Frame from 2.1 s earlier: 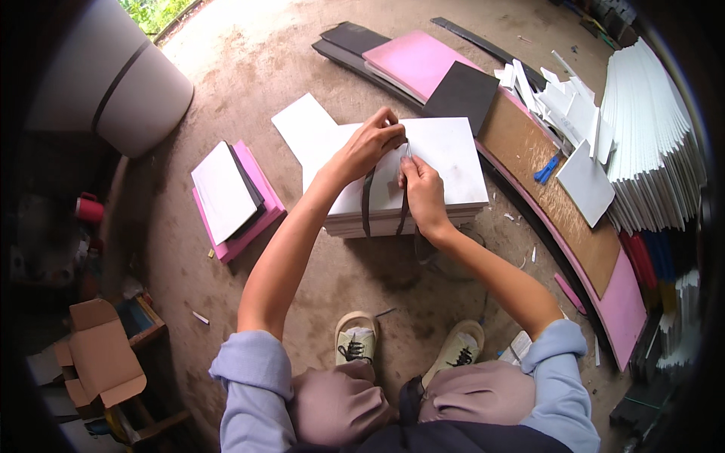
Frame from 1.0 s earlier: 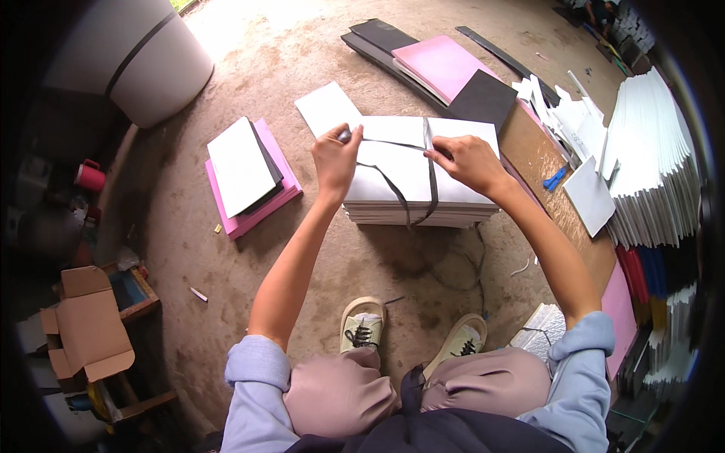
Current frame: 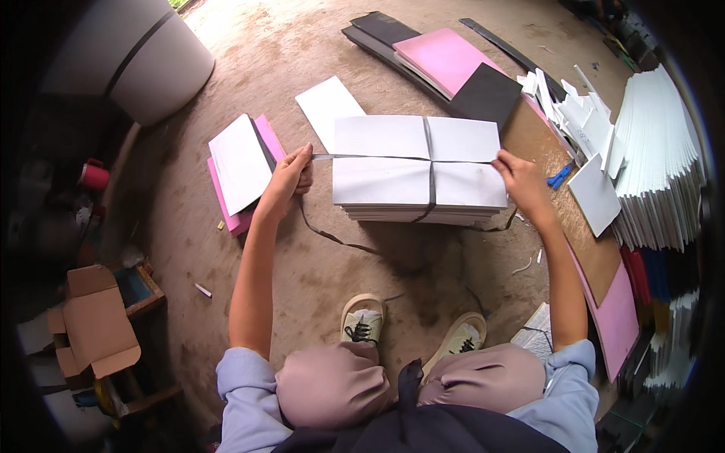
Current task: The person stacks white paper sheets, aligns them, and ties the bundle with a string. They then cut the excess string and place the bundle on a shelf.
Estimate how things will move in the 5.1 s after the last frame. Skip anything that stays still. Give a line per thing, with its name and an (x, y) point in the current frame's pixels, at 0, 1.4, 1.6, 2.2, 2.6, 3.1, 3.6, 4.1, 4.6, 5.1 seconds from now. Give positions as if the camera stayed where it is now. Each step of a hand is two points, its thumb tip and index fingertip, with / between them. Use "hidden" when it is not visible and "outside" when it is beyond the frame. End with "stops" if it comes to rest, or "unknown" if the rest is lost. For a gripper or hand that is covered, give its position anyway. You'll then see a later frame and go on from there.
stack of white sheets: (418, 166) (416, 174) (415, 169) (422, 180) (420, 178) (424, 186) (428, 167) (422, 168) stops
dark gray string: (431, 160) (430, 171) (428, 163) (427, 185) (424, 186) (430, 172) (432, 159) (424, 152) (422, 145) (429, 153)
left hand: (309, 145)/(312, 167) (345, 214)/(349, 210) (341, 211)/(348, 217) (342, 219)/(339, 226) (358, 227)/(352, 236) (346, 141)/(338, 159) (359, 143)/(350, 157) (421, 126)/(409, 139) (432, 161)/(416, 156) (438, 166)/(417, 161)
right hand: (496, 162)/(501, 163) (479, 217)/(478, 208) (476, 215)/(474, 205) (496, 222)/(499, 217) (472, 234)/(480, 236) (503, 162)/(505, 170) (501, 156)/(503, 163) (496, 150)/(494, 158) (496, 154)/(494, 165) (458, 154)/(459, 163)

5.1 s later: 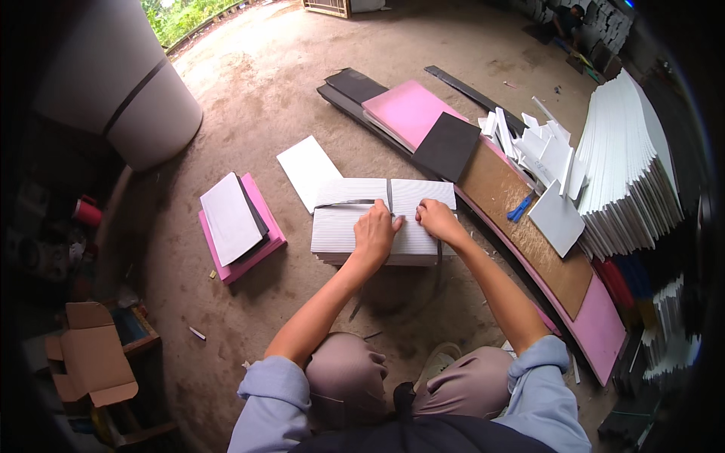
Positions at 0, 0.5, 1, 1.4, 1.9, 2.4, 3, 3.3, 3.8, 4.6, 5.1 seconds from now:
left hand: (399, 218)/(381, 215) (390, 210)/(379, 212) (396, 213)/(393, 215) (396, 215)/(395, 215) (385, 204)/(377, 214) (374, 180)/(379, 199) (390, 191)/(390, 196) (392, 203)/(388, 199) (406, 207)/(391, 198) (411, 204)/(376, 192) (376, 168)/(365, 194)
right hand: (416, 205)/(418, 213) (414, 206)/(412, 210) (403, 202)/(410, 203) (406, 206)/(416, 203) (398, 204)/(408, 197) (391, 199)/(389, 192) (459, 174)/(463, 178) (438, 186)/(440, 197) (429, 163)/(430, 172) (429, 208)/(440, 197) (434, 194)/(435, 192)

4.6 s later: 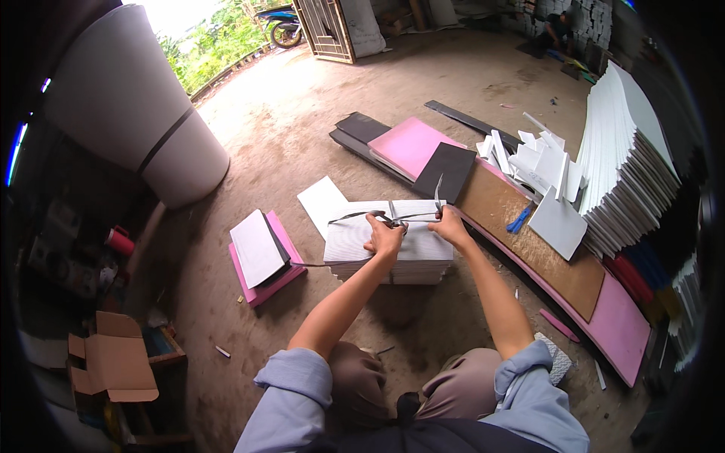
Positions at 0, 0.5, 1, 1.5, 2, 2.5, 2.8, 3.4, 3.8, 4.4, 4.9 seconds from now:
left hand: (408, 224)/(378, 216) (374, 194)/(368, 218) (352, 192)/(357, 217) (315, 167)/(331, 184) (368, 199)/(365, 203) (394, 192)/(396, 193) (398, 194)/(393, 191) (359, 210)/(358, 211) (356, 211)/(353, 213) (373, 194)/(380, 191) (387, 196)/(388, 196)
right hand: (427, 226)/(437, 217) (426, 212)/(430, 211) (440, 214)/(444, 220) (434, 214)/(436, 219) (418, 189)/(411, 198) (402, 186)/(399, 194) (412, 185)/(409, 191) (417, 196)/(418, 209) (418, 201)/(419, 210) (419, 202)/(415, 193) (400, 197)/(400, 198)

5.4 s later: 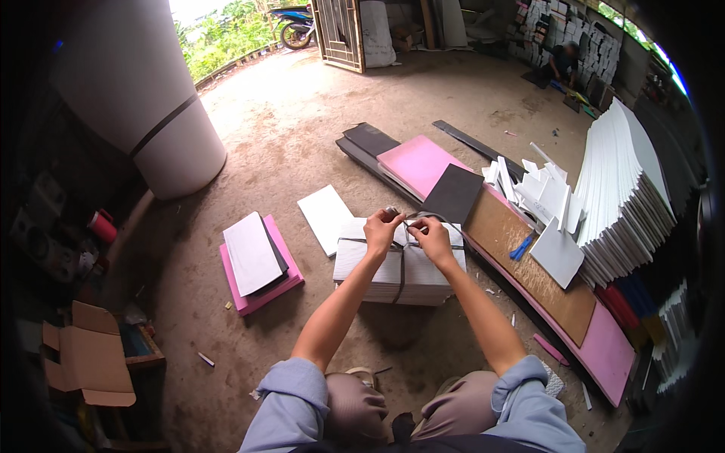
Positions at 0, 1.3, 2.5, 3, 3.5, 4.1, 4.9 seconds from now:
left hand: (405, 215)/(398, 215) (403, 203)/(400, 208) (362, 209)/(370, 214) (378, 193)/(377, 197) (369, 189)/(371, 196) (394, 201)/(387, 211) (361, 223)/(347, 199)
right hand: (411, 226)/(412, 224) (419, 217)/(419, 220) (449, 260)/(446, 263) (426, 252)/(423, 266) (430, 267)/(426, 279) (421, 247)/(417, 260) (432, 243)/(428, 252)

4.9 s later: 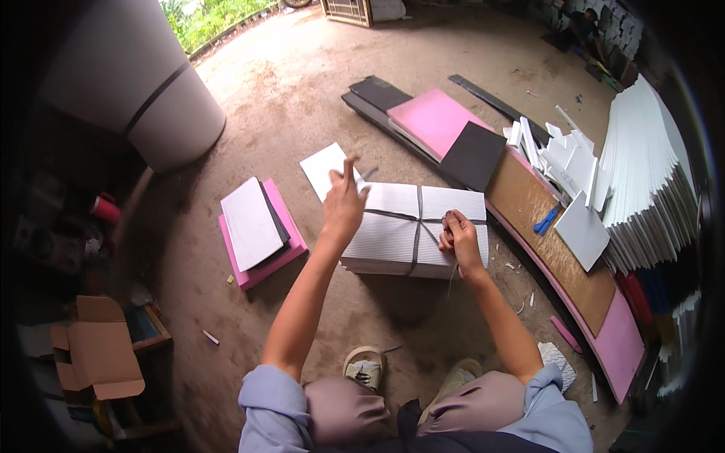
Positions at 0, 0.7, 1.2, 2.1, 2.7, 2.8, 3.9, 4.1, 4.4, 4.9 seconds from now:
dark gray string: (419, 220) (419, 215) (418, 216) (409, 223) (417, 217) (417, 214) (417, 207) (418, 203) (420, 217) (423, 218)
left hand: (366, 190)/(349, 162) (391, 199)/(393, 192) (416, 208)/(419, 209) (410, 223)/(403, 226) (412, 215)/(413, 213) (412, 213)/(413, 212) (413, 205)/(410, 207) (411, 203)/(401, 211) (400, 232)/(395, 234) (408, 245)/(399, 248)
right hand: (448, 214)/(443, 225) (441, 213)/(438, 226) (456, 183)/(450, 191) (421, 223)/(418, 218) (421, 221)/(422, 212) (420, 222)/(422, 214) (419, 211)/(429, 205) (423, 197)/(431, 196) (437, 202)/(446, 197) (436, 197)/(445, 193)

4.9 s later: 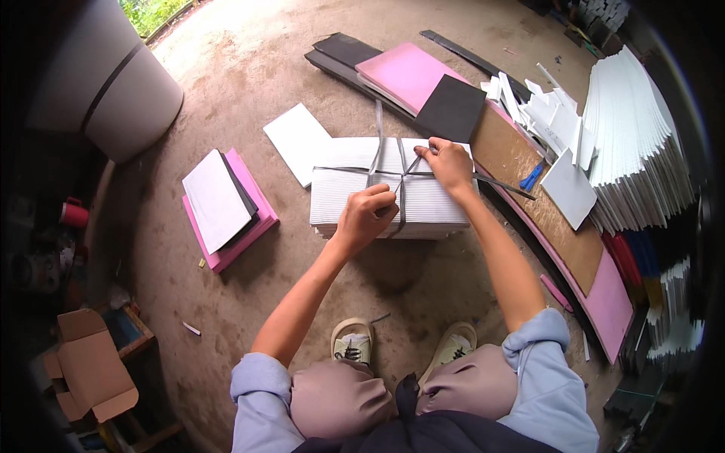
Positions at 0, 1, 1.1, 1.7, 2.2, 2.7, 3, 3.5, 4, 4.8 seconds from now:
dark gray string: (403, 174) (376, 173) (391, 173) (390, 177) (390, 177) (397, 172) (396, 172) (389, 184) (396, 172) (397, 175)
blue utility knife: (531, 177) (531, 177) (531, 177) (523, 176) (543, 173) (473, 127) (430, 147) (413, 165) (415, 175) (392, 206)
left hand: (391, 204)/(381, 207) (483, 154)/(470, 151) (511, 156)/(503, 149) (514, 181)/(511, 171) (539, 192)/(533, 182) (415, 159)/(408, 148) (396, 185)/(386, 166) (385, 174)/(384, 179) (379, 174)/(376, 189) (360, 179)/(361, 191)
right hand: (417, 150)/(427, 146) (475, 175)/(484, 177) (499, 184)/(504, 190) (521, 187)/(523, 183) (542, 182)/(534, 181) (468, 136)/(466, 133) (425, 166)/(433, 151) (400, 188)/(402, 178) (408, 186)/(415, 191) (396, 222)/(406, 215)

